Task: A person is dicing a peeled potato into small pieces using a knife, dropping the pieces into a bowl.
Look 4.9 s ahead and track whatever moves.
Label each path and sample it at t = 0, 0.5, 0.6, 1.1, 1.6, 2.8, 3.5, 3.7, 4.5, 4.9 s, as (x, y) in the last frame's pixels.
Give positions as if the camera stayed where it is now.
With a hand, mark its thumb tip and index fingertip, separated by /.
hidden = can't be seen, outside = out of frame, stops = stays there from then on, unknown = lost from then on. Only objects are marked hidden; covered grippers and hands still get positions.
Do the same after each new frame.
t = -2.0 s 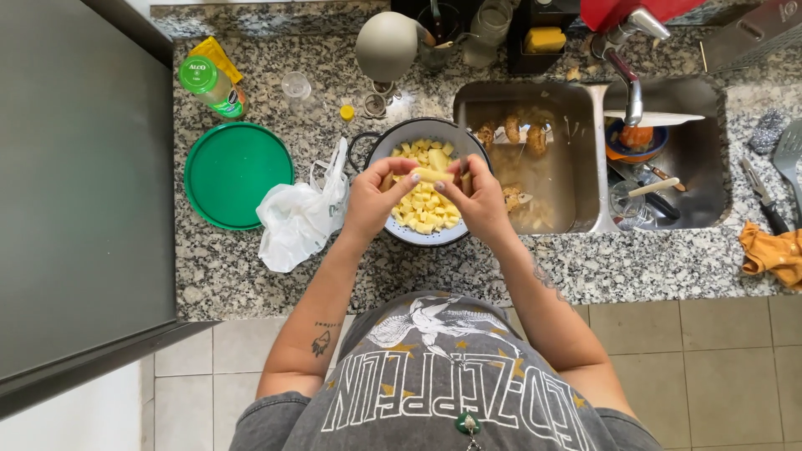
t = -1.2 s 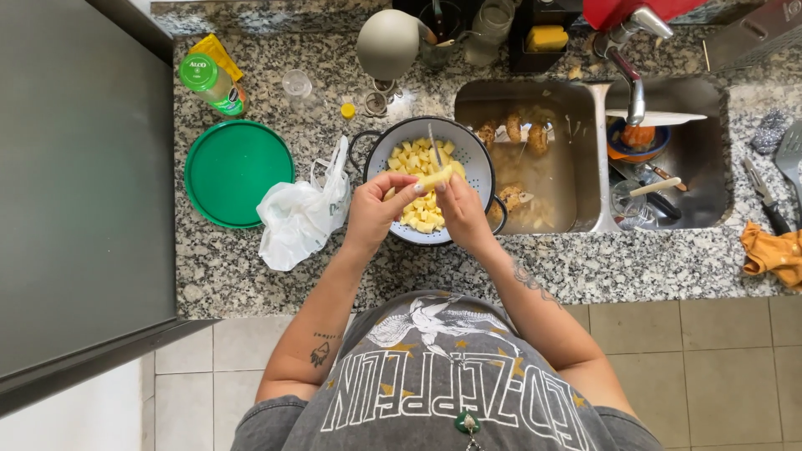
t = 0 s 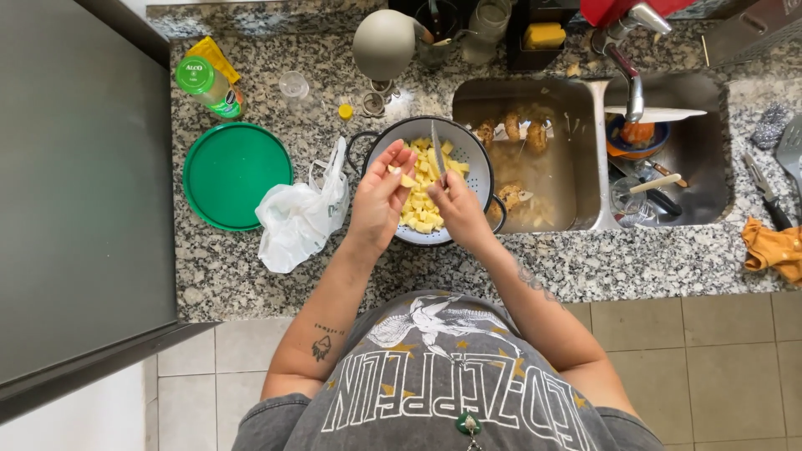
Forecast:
small kitchen knife: (440, 157) (440, 153) (438, 153) (433, 154) (416, 162) (437, 157) (432, 159) (431, 158) (417, 159) (502, 176)
peeled potato strip: (402, 177) (431, 179) (430, 180) (421, 173) (419, 187) (428, 184) (428, 180) (432, 183) hidden hidden
left hand: (399, 173)/(399, 146) (421, 183)/(420, 173) (421, 183)/(420, 175) (415, 176)/(414, 172) (422, 184)/(418, 183) (433, 194)/(428, 167) (429, 188)/(425, 176) (429, 189)/(428, 181) (413, 180)/(413, 171) (430, 196)/(435, 163)
right hand: (427, 183)/(438, 195) (429, 185)/(435, 184) (437, 175)/(437, 196) (443, 172)/(439, 206) (427, 177)/(425, 209) (440, 179)/(439, 202) (443, 179)/(440, 208) (435, 185)/(439, 200) (425, 173)/(430, 206) (521, 168)/(492, 196)

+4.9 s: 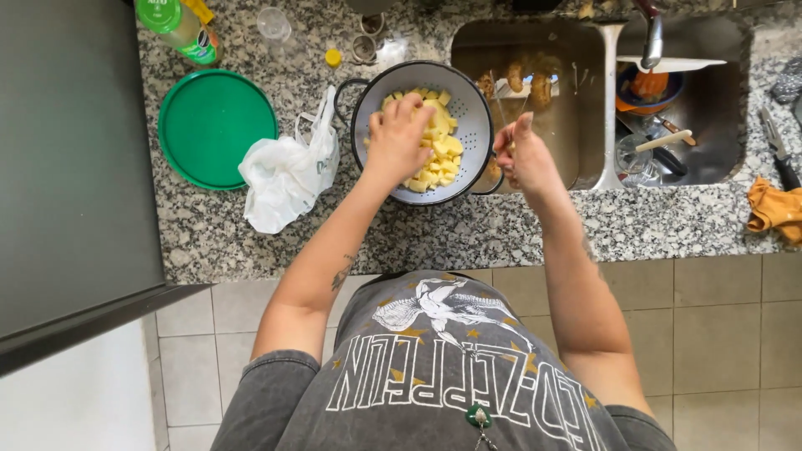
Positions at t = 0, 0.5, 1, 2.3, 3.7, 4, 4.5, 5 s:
small kitchen knife: (504, 125) (504, 126) (423, 102) (420, 112) (445, 99) (435, 98) (413, 111) (408, 113)
peeled potato chunk: hidden (446, 123) (425, 127) (417, 126) (418, 125) (423, 131) (414, 135) (413, 133)
left hand: (425, 150)/(430, 113) (437, 123)/(433, 118) (423, 121)/(413, 103) (409, 118)/(406, 96) (406, 122)/(411, 116) (419, 136)/(417, 127) (414, 134)/(413, 127) (413, 132)/(413, 124)
right hand: (525, 115)/(492, 149) (519, 136)/(492, 163) (426, 138)/(427, 154) (426, 138)/(430, 167) (445, 124)/(448, 144) (433, 125)/(438, 132) (427, 127)/(423, 149) (416, 126)/(429, 157)

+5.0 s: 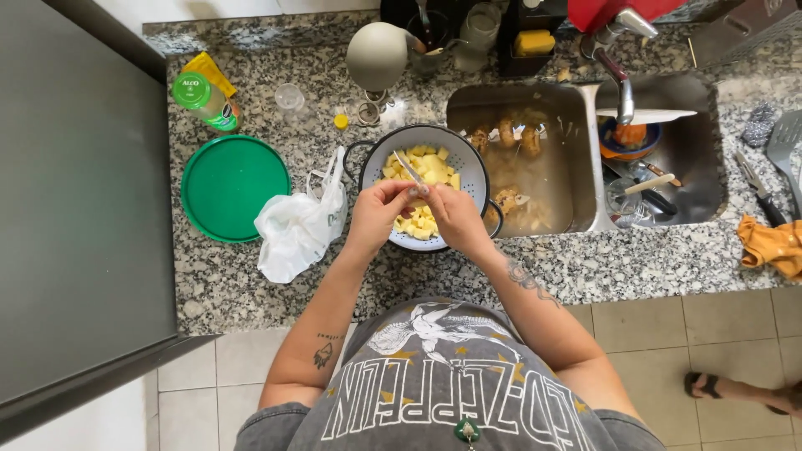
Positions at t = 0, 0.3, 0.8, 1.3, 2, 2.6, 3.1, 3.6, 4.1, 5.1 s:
small kitchen knife: (412, 173) (431, 163) (425, 163) (411, 170) (500, 197) (445, 173) (444, 178) (415, 171) (426, 183) (492, 195)
peeled potato strip: hidden hidden hidden hidden hidden (437, 201) (418, 192) (417, 195) (421, 197) hidden
left hand: (417, 190)/(417, 183) (412, 190)/(409, 167) (418, 192)/(413, 183) (418, 197)/(413, 190) (458, 191)/(461, 192) (442, 218)/(439, 194) (426, 202)/(416, 186) (425, 201)/(416, 188) (427, 203)/(419, 196) (455, 208)/(459, 193)
right hand: (419, 184)/(432, 210) (435, 177)/(438, 205) (432, 173)/(432, 207) (425, 184)/(417, 214) (523, 171)/(488, 205) (442, 197)/(453, 204) (457, 182)/(448, 218) (426, 182)/(431, 215) (431, 187)/(439, 228) (508, 191)/(484, 224)

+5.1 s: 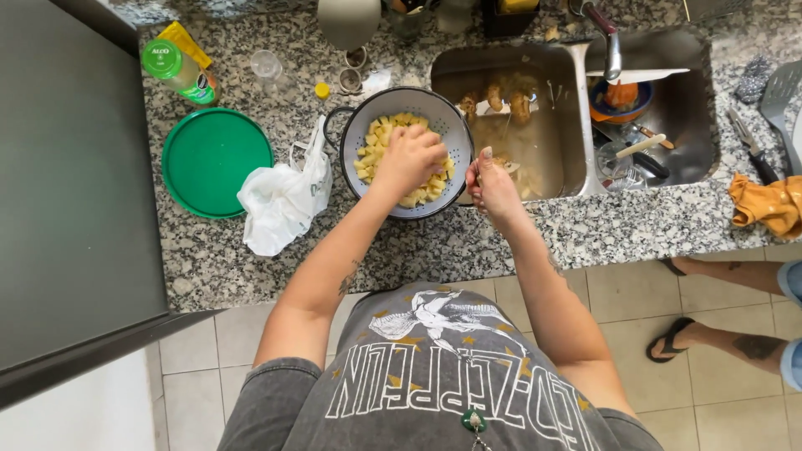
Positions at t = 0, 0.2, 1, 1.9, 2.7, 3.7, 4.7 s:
small kitchen knife: (474, 153) (470, 134) (408, 127) (414, 125) (393, 122) (395, 119) (434, 148)
thick peeled potato slice: hidden (435, 156) (402, 143) (397, 138) (393, 137) (397, 141) (398, 133)
left hand: (439, 173)/(443, 157) (436, 172)/(439, 147) (405, 146)/(400, 134) (385, 128)/(383, 125) (396, 134)/(392, 127) (393, 133)/(391, 121) (393, 140)/(394, 122)
right hand: (488, 147)/(467, 185) (485, 139)/(465, 174) (411, 151)/(422, 174) (401, 157)/(416, 167) (406, 147)/(406, 170) (392, 143)/(404, 165) (438, 120)/(429, 162)

